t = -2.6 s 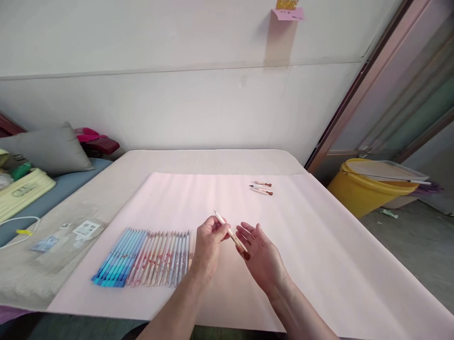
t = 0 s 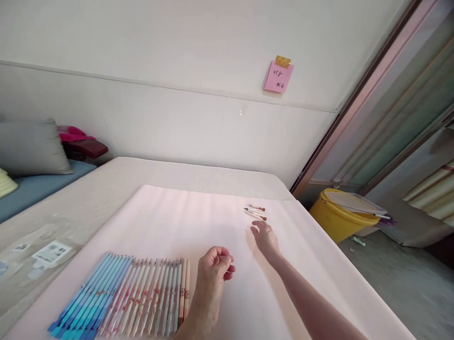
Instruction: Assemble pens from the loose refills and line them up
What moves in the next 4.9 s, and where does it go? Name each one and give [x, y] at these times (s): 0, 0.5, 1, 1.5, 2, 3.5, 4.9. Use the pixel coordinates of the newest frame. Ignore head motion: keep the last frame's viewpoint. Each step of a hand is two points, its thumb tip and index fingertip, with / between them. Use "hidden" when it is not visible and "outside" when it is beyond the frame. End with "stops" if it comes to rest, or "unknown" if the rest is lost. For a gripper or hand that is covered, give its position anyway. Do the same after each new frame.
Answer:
white pen front barrel: [252, 215] [250, 215] [247, 224] [240, 266] hidden [219, 261] [210, 250]
peach pen top with brown end: [260, 217] hidden hidden hidden [255, 267] [254, 278] [254, 278]
thin pen refill: [250, 212] [249, 211] [245, 220] [238, 260] [241, 260] [242, 262] [235, 267]
left hand: [231, 252]/[231, 254] [234, 252]/[232, 255] [228, 248]/[228, 251] [225, 256]/[224, 256] [235, 278]/[233, 275] [219, 258]/[220, 257] [212, 248]/[210, 249]
right hand: [255, 228]/[252, 224] [256, 217]/[257, 216] [253, 224]/[253, 228] [251, 270]/[248, 266] [246, 277]/[242, 274] [256, 266]/[256, 269] [254, 276]/[252, 284]

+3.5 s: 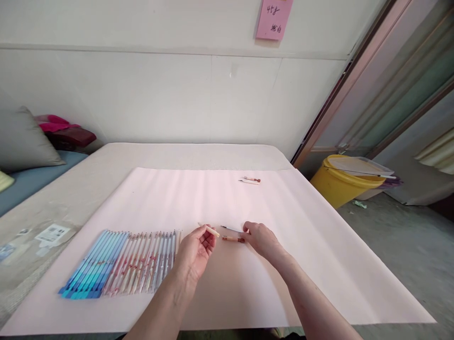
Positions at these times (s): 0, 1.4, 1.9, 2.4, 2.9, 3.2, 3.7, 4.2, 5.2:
white pen front barrel: [209, 230] [198, 221] [214, 231] [213, 232] [197, 222] [194, 223] [203, 226] stops
peach pen top with brown end: [234, 239] [234, 239] [232, 239] [231, 239] [230, 240] [227, 232] [223, 235] stops
thin pen refill: [233, 230] [221, 233] hidden hidden hidden hidden hidden hidden hidden
left hand: [207, 227]/[208, 226] [198, 218]/[197, 219] [215, 227]/[219, 232] [215, 228]/[215, 232] [197, 219]/[197, 220] [196, 221]/[195, 221] [206, 222]/[206, 225] [208, 222]/[208, 225] [209, 223]/[210, 223]
right hand: [247, 232]/[247, 234] [240, 239]/[238, 247] [232, 235]/[232, 245] [229, 238]/[231, 243] [240, 240]/[237, 240] [238, 235]/[235, 239] [236, 236]/[232, 242] [232, 237]/[229, 243] [230, 234]/[232, 248]

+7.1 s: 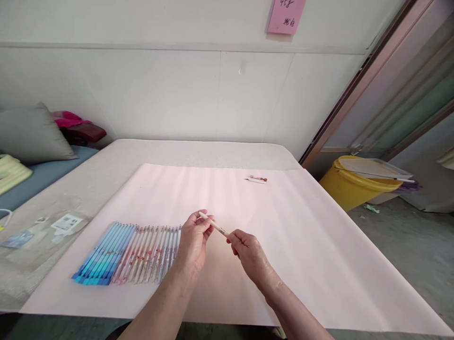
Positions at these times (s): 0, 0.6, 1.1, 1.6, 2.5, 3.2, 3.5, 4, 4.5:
white pen front barrel: [210, 221] [209, 222] [202, 218] [201, 217] [202, 216] [199, 216] [199, 215] [198, 215] [210, 218]
left hand: [211, 217]/[208, 212] [214, 217]/[212, 223] [205, 213]/[204, 216] [204, 212]/[203, 214] [205, 212]/[207, 219] [199, 210]/[200, 213] [203, 211]/[206, 215] [201, 211]/[204, 214] [215, 216]/[217, 221]
right hand: [232, 234]/[232, 247] [231, 233]/[230, 247] [238, 229]/[233, 232] [239, 227]/[233, 235] [235, 232]/[234, 238] [235, 235]/[232, 233] [235, 233]/[231, 235] [235, 231]/[232, 238] [229, 237]/[228, 241]

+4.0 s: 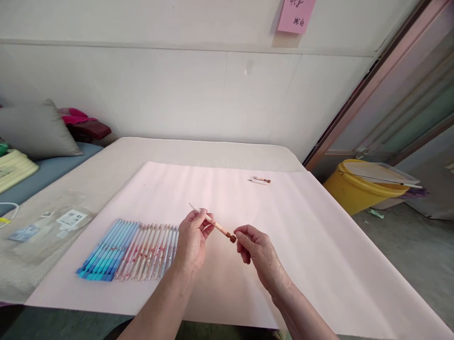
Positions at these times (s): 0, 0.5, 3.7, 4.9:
white pen front barrel: [202, 214] [214, 218] [193, 239] [193, 239]
peach pen top with brown end: [226, 232] [228, 238] [191, 265] [191, 265]
white pen front barrel: [260, 183] [260, 183] [260, 183] [242, 219]
peach pen top with brown end: [263, 179] [263, 179] [263, 179] [242, 214]
thin pen refill: [255, 180] [255, 180] [255, 180] [238, 216]
left hand: [205, 210]/[208, 214] [219, 216]/[222, 221] [239, 233]/[244, 237] [223, 218]/[227, 223]
right hand: [239, 232]/[236, 239] [233, 238]/[232, 242] [231, 240]/[228, 240] [249, 219]/[244, 213]

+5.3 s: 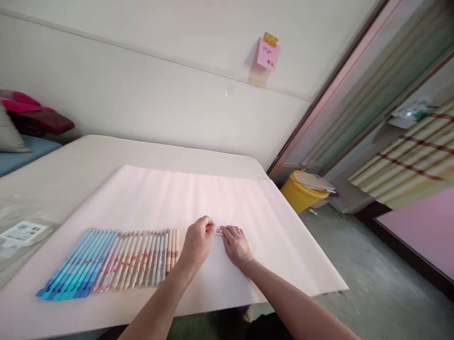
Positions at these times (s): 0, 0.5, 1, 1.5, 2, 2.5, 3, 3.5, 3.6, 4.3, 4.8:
white pen front barrel: [219, 235] [221, 235] [222, 235] [223, 235] [223, 235] [211, 239] [203, 231] [189, 224] [189, 224] [205, 229] [197, 226]
peach pen top with brown end: [223, 221] [226, 230] [233, 231] [229, 230] [227, 225] stops
thin pen refill: [219, 232] [228, 236] [242, 239] [234, 237] [227, 233] [222, 228] [222, 229] [218, 232] [219, 232] [224, 237] hidden
left hand: [214, 224]/[216, 227] [226, 257]/[227, 254] [230, 257]/[230, 254] [227, 257]/[229, 252] [229, 249]/[229, 248] [214, 235]/[214, 236] [204, 228]/[206, 231] [189, 223]/[192, 223] [190, 223]/[193, 223] [210, 227]/[210, 231] [198, 223]/[198, 225]
right hand: [224, 234]/[220, 227] [227, 234]/[222, 229] [228, 235]/[227, 232] [231, 238]/[227, 229] [234, 237]/[229, 232] [225, 233]/[221, 232] [233, 235]/[228, 235] [229, 237]/[225, 240] [229, 237]/[225, 239] [219, 238]/[217, 241] [234, 231]/[229, 222]

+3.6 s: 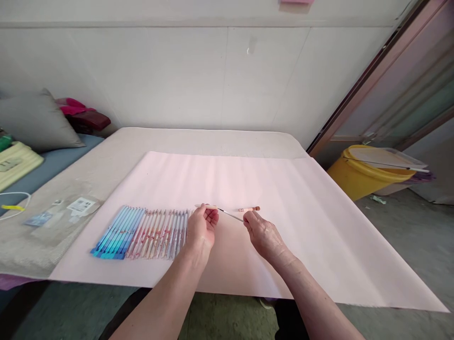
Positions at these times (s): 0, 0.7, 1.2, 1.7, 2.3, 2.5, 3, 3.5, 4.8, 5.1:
white pen front barrel: [207, 206] [223, 212] [215, 209] [207, 208] [212, 207] stops
peach pen top with brown end: [248, 209] [248, 209] [248, 209] [237, 216] [232, 215] [232, 215] [232, 216] [231, 217] [228, 217] [227, 220]
left hand: [206, 205]/[209, 205] [226, 210]/[227, 215] [215, 205]/[214, 207] [209, 204]/[208, 206] [216, 202]/[217, 208] [217, 202]/[217, 208] [216, 202]/[218, 206] [218, 202]/[218, 207] [218, 202]/[214, 199] [218, 203]/[214, 199]
right hand: [251, 222]/[246, 225] [238, 223]/[235, 226] [258, 216]/[251, 206] [244, 217]/[240, 220] [242, 218]/[236, 220] [242, 218]/[235, 219] [239, 218]/[237, 220] [236, 218]/[234, 226] [235, 221]/[233, 229] [233, 222]/[232, 229]

